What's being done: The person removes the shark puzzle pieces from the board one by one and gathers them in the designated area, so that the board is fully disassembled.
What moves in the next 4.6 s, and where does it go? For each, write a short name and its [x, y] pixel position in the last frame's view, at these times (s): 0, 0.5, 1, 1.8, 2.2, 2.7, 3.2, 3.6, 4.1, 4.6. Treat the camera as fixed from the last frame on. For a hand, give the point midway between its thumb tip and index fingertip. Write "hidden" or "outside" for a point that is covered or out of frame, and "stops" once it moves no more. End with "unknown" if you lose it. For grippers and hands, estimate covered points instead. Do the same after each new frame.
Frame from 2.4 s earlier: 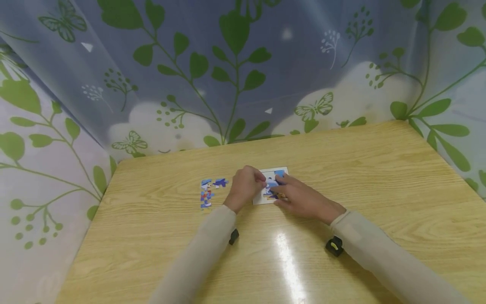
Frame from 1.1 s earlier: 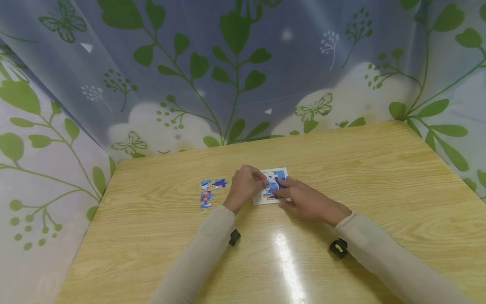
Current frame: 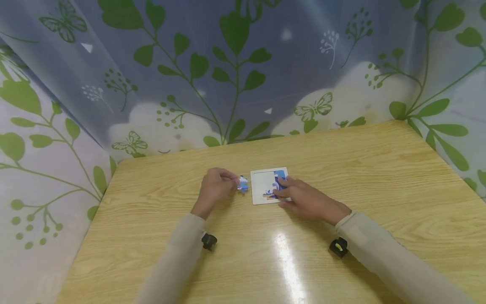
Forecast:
blue and white puzzle piece: [242, 184] [227, 188] [220, 193] stops
left hand: [238, 181] [224, 185] [219, 189] [218, 190] [228, 188] [258, 191] [267, 193] stops

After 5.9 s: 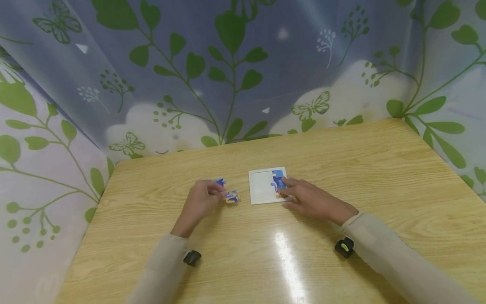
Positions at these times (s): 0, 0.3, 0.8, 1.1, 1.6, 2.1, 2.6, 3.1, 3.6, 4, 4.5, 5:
navy, white and orange puzzle piece: [232, 198] [225, 200] [221, 206] stops
light blue corner puzzle piece: [277, 173] [277, 173] [277, 173] [277, 173] [277, 173] [277, 173] [277, 173] [278, 173] [278, 173] [277, 172] [263, 173] [243, 175]
left hand: [227, 191] [221, 195] [216, 201] [216, 202] [218, 200] [240, 188] [263, 181] [272, 178] [273, 177] [273, 175] [260, 175] [240, 178]

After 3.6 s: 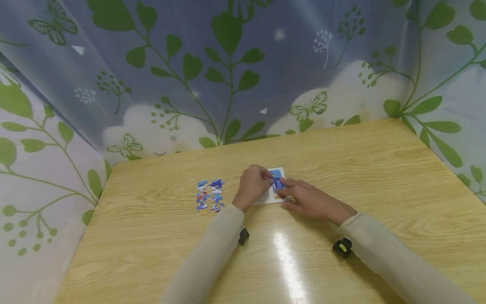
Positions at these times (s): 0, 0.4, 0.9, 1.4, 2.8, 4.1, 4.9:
light blue corner puzzle piece: [276, 174] [275, 172] [261, 174] [241, 176] [231, 182] stops
left hand: [271, 178] [271, 175] [258, 176] [238, 179] [231, 182] [269, 184] [269, 184]

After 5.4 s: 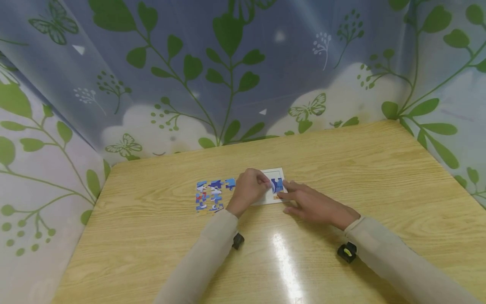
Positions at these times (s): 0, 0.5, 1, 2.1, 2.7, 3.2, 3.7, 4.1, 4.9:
dark blue edge puzzle piece: [276, 184] [265, 182] [246, 183] [231, 192] stops
left hand: [268, 184] [256, 182] [239, 182] [225, 192] [235, 190] [258, 192] [270, 191] stops

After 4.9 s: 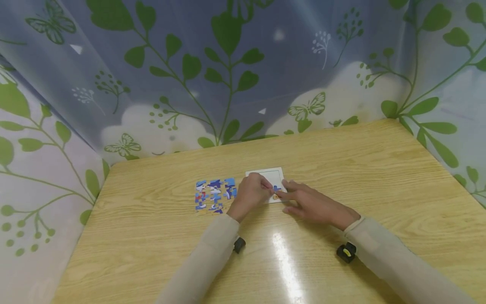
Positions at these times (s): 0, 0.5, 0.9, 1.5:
orange and blue corner puzzle piece: [276, 193] [274, 191] [263, 189] [240, 198]
left hand: [272, 189] [270, 189] [258, 185] [236, 193]

